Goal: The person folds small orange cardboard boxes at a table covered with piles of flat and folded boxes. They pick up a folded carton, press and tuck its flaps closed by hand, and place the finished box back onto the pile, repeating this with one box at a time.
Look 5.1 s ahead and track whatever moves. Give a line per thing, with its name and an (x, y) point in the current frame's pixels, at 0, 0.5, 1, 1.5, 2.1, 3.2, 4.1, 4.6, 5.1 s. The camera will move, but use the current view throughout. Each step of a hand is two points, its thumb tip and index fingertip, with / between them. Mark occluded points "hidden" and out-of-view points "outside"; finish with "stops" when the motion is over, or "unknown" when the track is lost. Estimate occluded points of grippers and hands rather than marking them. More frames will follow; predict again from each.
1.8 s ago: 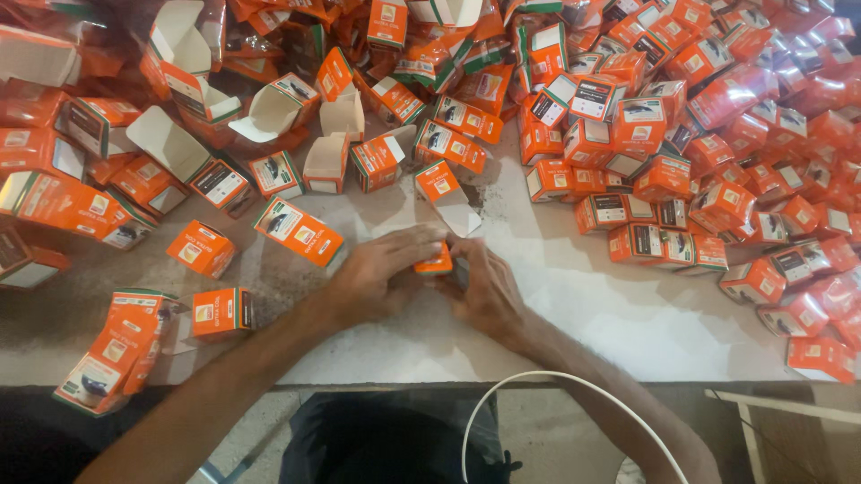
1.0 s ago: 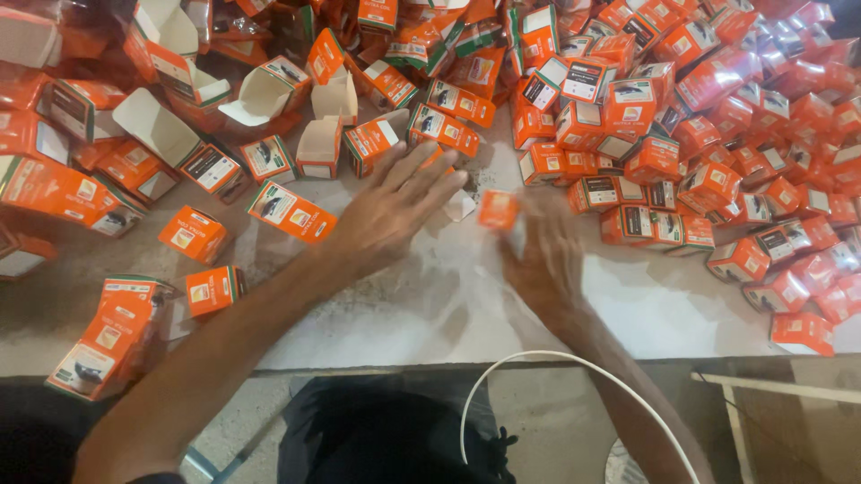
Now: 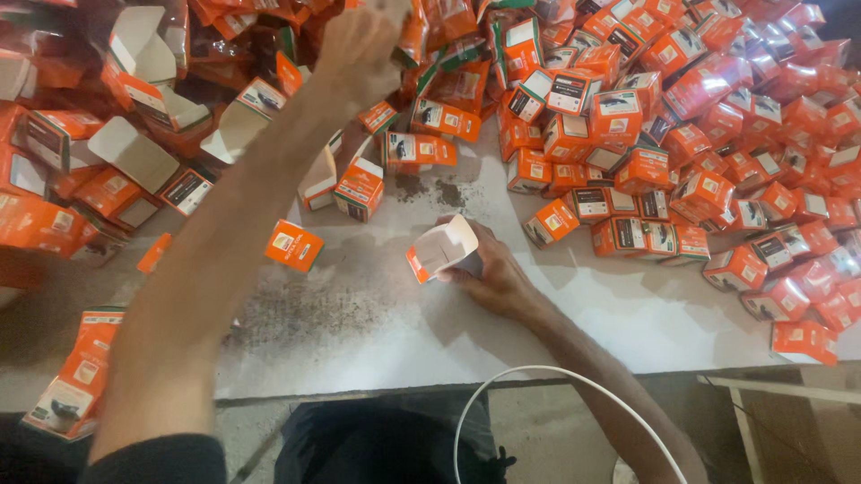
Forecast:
small orange carton: (441, 250) (443, 273) (432, 259) (418, 255) (419, 261) (420, 267) (487, 179) stops
small orange carton: (361, 186) (361, 186) (361, 186) (361, 186) (361, 186) (361, 186) (366, 194) (428, 246) (422, 252)
orange plastic packet: (408, 34) (435, 271) (430, 262) (421, 259) (417, 265) hidden hidden hidden hidden
left hand: (396, 54)/(407, 13) (418, 287)/(433, 261) (431, 285)/(424, 266) (417, 249)/(410, 229) (405, 238)/(413, 248) (416, 292)/(420, 271) (376, 226)/(376, 176) unknown
right hand: (440, 277)/(441, 230) (447, 299)/(431, 232) (431, 294)/(429, 238) (427, 293)/(442, 234) (429, 295)/(424, 257) (431, 294)/(449, 250) (429, 283)/(437, 231) (420, 279)/(439, 225) (421, 289)/(426, 245)

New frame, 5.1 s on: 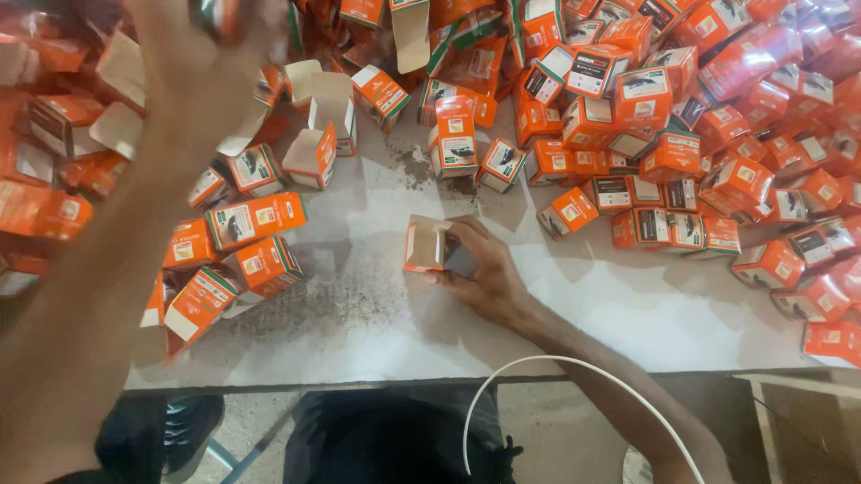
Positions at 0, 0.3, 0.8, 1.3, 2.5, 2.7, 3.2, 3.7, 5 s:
small orange carton: (453, 145) (453, 145) (453, 145) (453, 145) (453, 145) (453, 145) (453, 145) (453, 145) (435, 241)
orange plastic packet: (222, 16) (420, 268) (370, 266) (419, 277) (421, 253) hidden hidden hidden hidden
left hand: (259, 20)/outside (420, 304)/(409, 282) (400, 290)/(353, 278) (403, 289)/(422, 255) (401, 251)/(418, 241) (420, 244)/(417, 243) (418, 280)/(428, 254) (417, 301)/(415, 275) (419, 124)/(418, 90)
right hand: (431, 278)/(437, 233) (435, 286)/(430, 233) (428, 289)/(441, 253) (438, 289)/(447, 251) (434, 285)/(433, 244) (432, 285)/(434, 250) (439, 284)/(460, 246) (434, 277)/(444, 235) (431, 264)/(434, 212)

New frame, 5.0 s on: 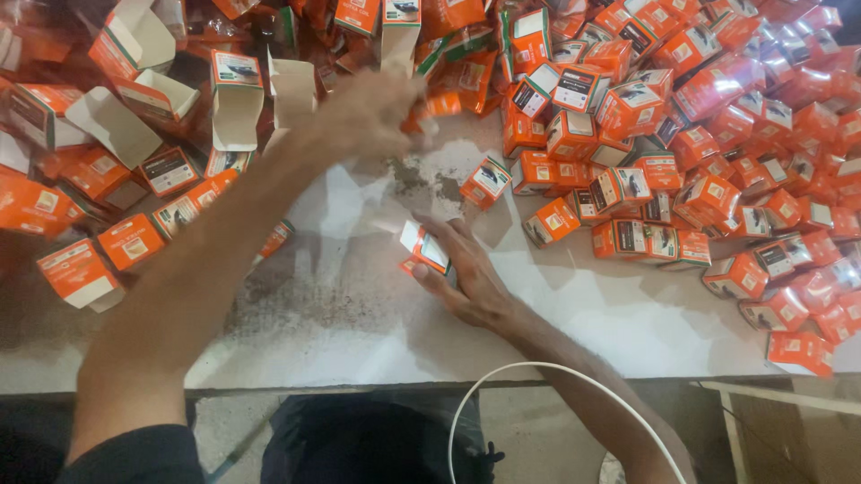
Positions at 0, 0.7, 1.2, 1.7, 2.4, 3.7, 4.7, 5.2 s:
small orange carton: (424, 246) (395, 247) (417, 263) (402, 252) (400, 253) (399, 261) (490, 187) (490, 187)
small orange carton: (448, 112) (448, 112) (448, 112) (448, 112) (448, 112) (448, 112) (425, 232) (417, 239)
orange plastic packet: hidden (419, 69) (409, 246) (408, 261) (393, 245) hidden hidden hidden
orange plastic packet: hidden hidden hidden hidden hidden hidden (438, 82) (381, 199)
left hand: (409, 132)/(409, 100) (417, 78)/(416, 55) (398, 292)/(398, 278) (405, 277)/(402, 248) (394, 252)/(388, 240) (391, 298)/(397, 279) (454, 108)/(431, 41) (385, 213)/(383, 183)
right hand: (417, 270)/(421, 219) (402, 277)/(407, 223) (417, 293)/(415, 246) (409, 290)/(410, 242) (414, 286)/(406, 239) (395, 300)/(411, 232) (414, 257)/(440, 204) (418, 270)/(432, 218)

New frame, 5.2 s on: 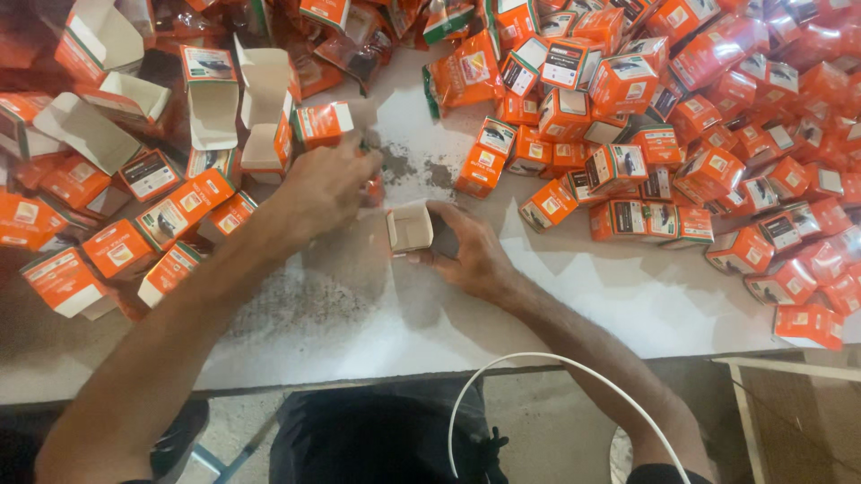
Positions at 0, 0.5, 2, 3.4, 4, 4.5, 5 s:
small orange carton: (409, 229) (425, 245) (407, 235) hidden hidden hidden hidden
small orange carton: (324, 124) (324, 124) (324, 124) (320, 138) (416, 195) (411, 221) (393, 227)
orange plastic packet: (371, 188) (424, 240) hidden hidden hidden hidden hidden
orange plastic packet: hidden hidden hidden hidden (378, 33) (377, 191) (417, 241)
left hand: (377, 202)/(373, 172) (404, 262)/(414, 237) (396, 246)/(412, 214) (326, 164)/(350, 114) (392, 75)/(379, 29) (374, 212)/(356, 202) (406, 257)/(401, 222)
right hand: (412, 259)/(424, 206) (421, 260)/(427, 217) (412, 260)/(429, 229) (452, 188)/(509, 144) (415, 229)/(438, 168) (412, 253)/(421, 203) (411, 262)/(414, 209)

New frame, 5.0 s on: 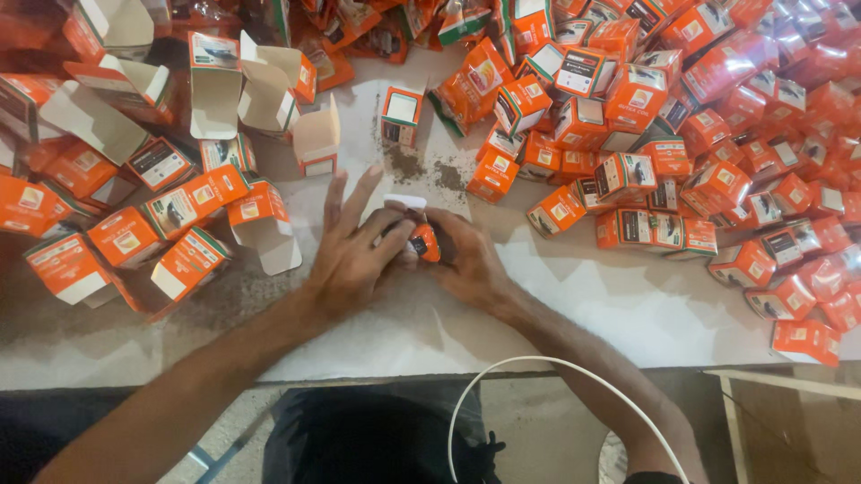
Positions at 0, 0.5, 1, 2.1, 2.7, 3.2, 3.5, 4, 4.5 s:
small orange carton: (410, 229) (413, 225) (405, 226) (485, 168) hidden hidden hidden hidden hidden
small orange carton: hidden hidden hidden hidden (476, 182) (428, 216) (428, 238) (414, 231) (404, 231)
orange plastic packet: (471, 85) (471, 85) (471, 85) (471, 85) (471, 85) (438, 119) (394, 259) (404, 241) (401, 237)
left hand: (410, 258)/(408, 223) (406, 216)/(401, 207) (396, 214)/(397, 211) (401, 203)/(399, 170) (424, 175)/(445, 133) (435, 137)/(428, 111) (405, 260)/(394, 238) (396, 241)/(383, 215) (387, 243)/(385, 232)
right hand: (414, 264)/(420, 210) (414, 256)/(438, 193) (419, 257)/(411, 215) (467, 196)/(505, 157) (446, 216)/(468, 177) (428, 248)/(440, 208) (425, 258)/(432, 229) (421, 260)/(422, 215) (409, 264)/(407, 206)

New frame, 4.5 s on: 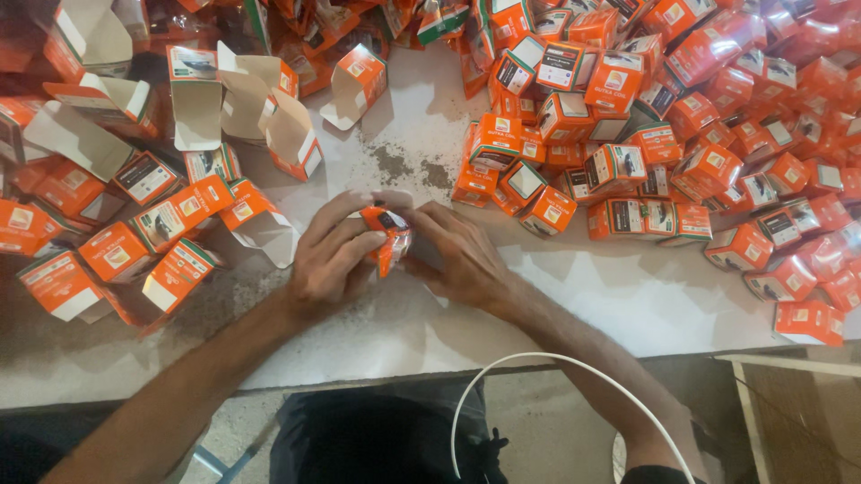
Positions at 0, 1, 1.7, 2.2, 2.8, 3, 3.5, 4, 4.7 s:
small orange carton: (549, 212) (549, 212) (549, 212) (549, 212) (549, 212) (549, 212) (549, 212) (571, 224) (615, 211)
small orange carton: (394, 231) (403, 232) (394, 229) (406, 226) (413, 249) (412, 236) (417, 243) hidden hidden
orange plastic packet: (386, 238) (405, 242) (395, 232) (402, 230) hidden hidden hidden hidden hidden
left hand: (377, 245)/(374, 233) (399, 254)/(398, 231) (394, 221)/(397, 209) (390, 209)/(400, 207) (405, 271)/(420, 233) (401, 259)/(412, 228) (394, 266)/(399, 258) (511, 228)/(476, 129) (566, 213)/(532, 109)
right hand: (401, 264)/(396, 206) (405, 271)/(422, 219) (414, 264)/(424, 224) (415, 260)/(403, 218) (414, 272)/(437, 217) (412, 261)/(438, 212) (417, 266)/(433, 210) (517, 260)/(578, 199) (595, 232)/(716, 176)

